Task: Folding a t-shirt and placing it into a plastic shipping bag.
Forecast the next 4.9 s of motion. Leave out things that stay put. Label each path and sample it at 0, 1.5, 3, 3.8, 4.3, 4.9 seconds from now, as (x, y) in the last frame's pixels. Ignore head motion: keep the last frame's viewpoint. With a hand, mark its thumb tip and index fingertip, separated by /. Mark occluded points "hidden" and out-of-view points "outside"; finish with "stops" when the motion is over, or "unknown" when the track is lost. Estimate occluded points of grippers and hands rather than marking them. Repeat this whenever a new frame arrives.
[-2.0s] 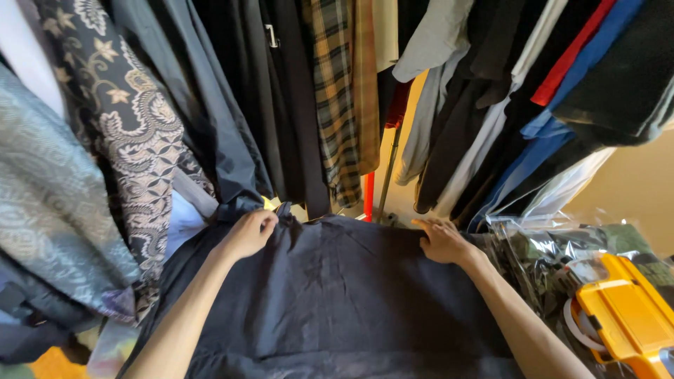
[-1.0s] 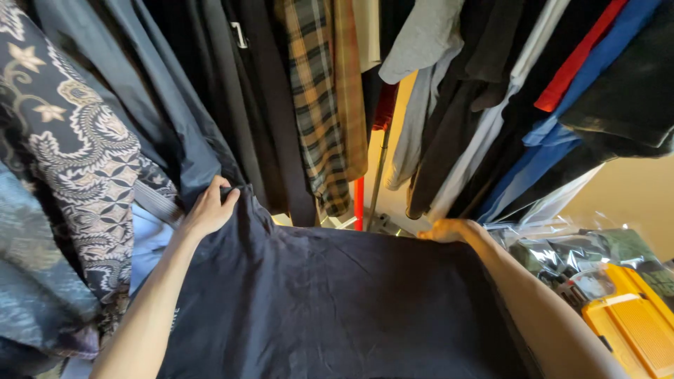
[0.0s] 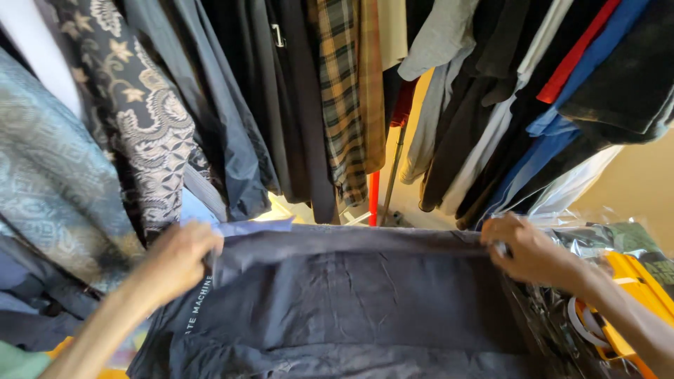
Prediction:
black t-shirt with blue print: (342, 311) (341, 320) (337, 306) (357, 313) (360, 314) (344, 321)
left hand: (200, 258)/(211, 250) (210, 250)/(191, 269) (194, 290)/(183, 287) (189, 322)/(198, 327) (167, 363)/(197, 322) (207, 273)/(198, 278)
right hand: (491, 250)/(484, 238) (453, 237)/(455, 229) (274, 328)/(265, 314) (267, 323)/(269, 312) (269, 300)/(273, 295) (360, 274)/(362, 256)

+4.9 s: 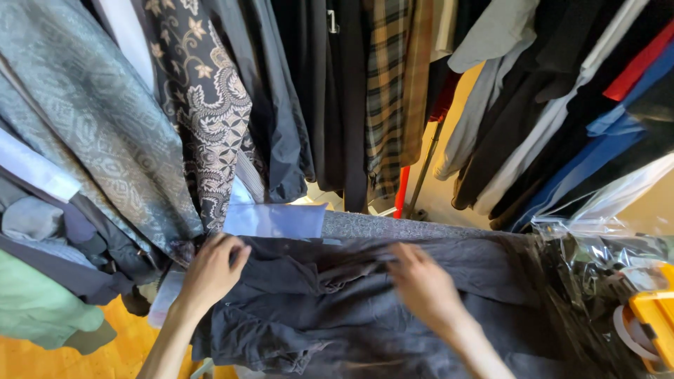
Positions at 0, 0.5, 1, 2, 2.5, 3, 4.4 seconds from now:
black t-shirt with blue print: (374, 311) (374, 309) (373, 312) (377, 306) (361, 301) (366, 313) (359, 312)
left hand: (246, 248)/(236, 252) (259, 232)/(251, 230) (275, 318)/(264, 312) (274, 275)/(261, 262) (180, 322)/(169, 340) (173, 320)/(162, 318) (337, 256)/(319, 229)
right hand: (394, 267)/(397, 249) (500, 298)/(496, 285) (506, 347)/(519, 344) (502, 292)/(516, 293) unknown

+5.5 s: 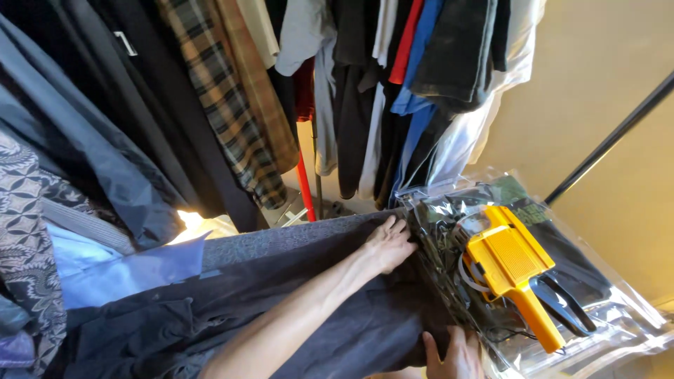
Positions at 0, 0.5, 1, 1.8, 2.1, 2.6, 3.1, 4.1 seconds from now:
black t-shirt with blue print: (326, 326) (304, 321) (260, 323) (235, 330) (234, 331) (231, 332) (223, 332) (232, 332)
left hand: (390, 260)/(399, 253) (377, 228)/(383, 233) (296, 248)/(301, 242) (333, 213)/(325, 218) (331, 213)/(325, 218) (333, 213)/(327, 211) (301, 240)/(289, 233) (337, 300)/(319, 311)
right hand: (427, 337)/(453, 324) (416, 336)/(419, 317) outside/(350, 378) (324, 366)/(342, 360) (329, 370)/(344, 368) (335, 361)/(345, 361) unknown

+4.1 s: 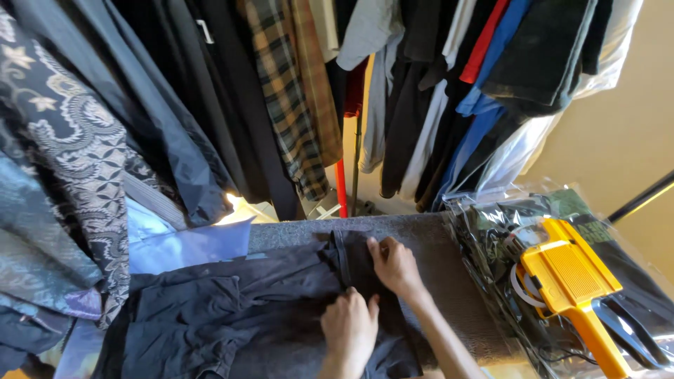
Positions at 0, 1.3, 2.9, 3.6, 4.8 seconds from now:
black t-shirt with blue print: (269, 314) (270, 315) (322, 316) (418, 284) (340, 301)
left hand: (374, 292)/(354, 302) (379, 317)/(360, 308) (379, 251)/(388, 248) (459, 166)/(467, 171) (250, 273)/(263, 254)
right hand: (371, 239)/(381, 251) (365, 230)/(381, 226) (421, 355)/(439, 355) (530, 315)/(555, 311) unknown

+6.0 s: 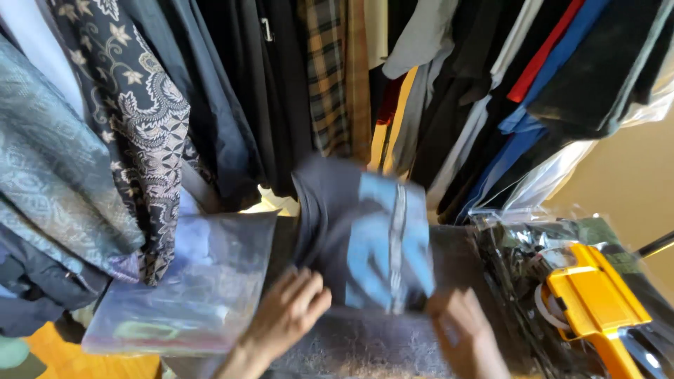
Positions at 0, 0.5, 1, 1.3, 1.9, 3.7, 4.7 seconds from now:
black t-shirt with blue print: (361, 240) (362, 284) (360, 280) (361, 277) (361, 281) (359, 286) (358, 296)
left hand: (319, 295)/(324, 290) (321, 338)/(318, 318) (296, 336)/(293, 311) (298, 331)/(296, 314) (275, 313)/(272, 298) (331, 249)/(317, 245) (402, 224)/(390, 226)
right hand: (442, 314)/(435, 305) (413, 355)/(418, 335) (428, 349)/(434, 336) (422, 352)/(428, 327) (436, 355)/(448, 343) unknown

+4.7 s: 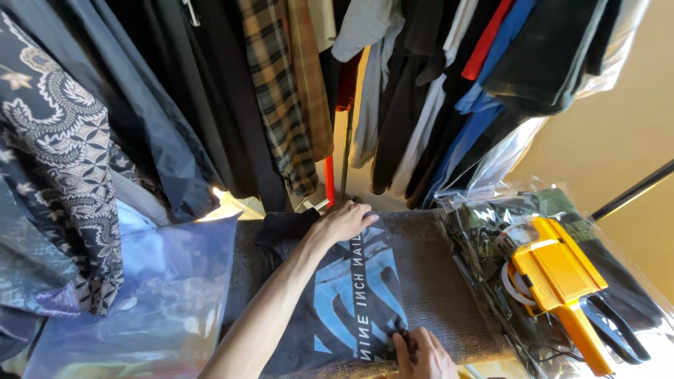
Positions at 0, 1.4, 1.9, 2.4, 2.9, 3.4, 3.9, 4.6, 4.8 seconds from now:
black t-shirt with blue print: (337, 295) (352, 273) (342, 274) (345, 278) (344, 279) (344, 279) (345, 283) (344, 290) (348, 289)
left hand: (375, 216)/(364, 219) (286, 267)/(272, 272) (267, 255)/(256, 271) (269, 257)/(265, 268) (261, 259)/(252, 278) (286, 230)/(280, 234) (304, 210)/(291, 206) (337, 268)/(321, 230) (331, 294)/(314, 256)
right hand: (399, 339)/(413, 343) (410, 295)/(422, 298) (405, 313)/(419, 312) (412, 306)/(412, 314) (429, 307)/(433, 310) (407, 242)/(414, 250) (361, 245)/(371, 221) (354, 270)/(364, 244) (363, 294)/(375, 265)

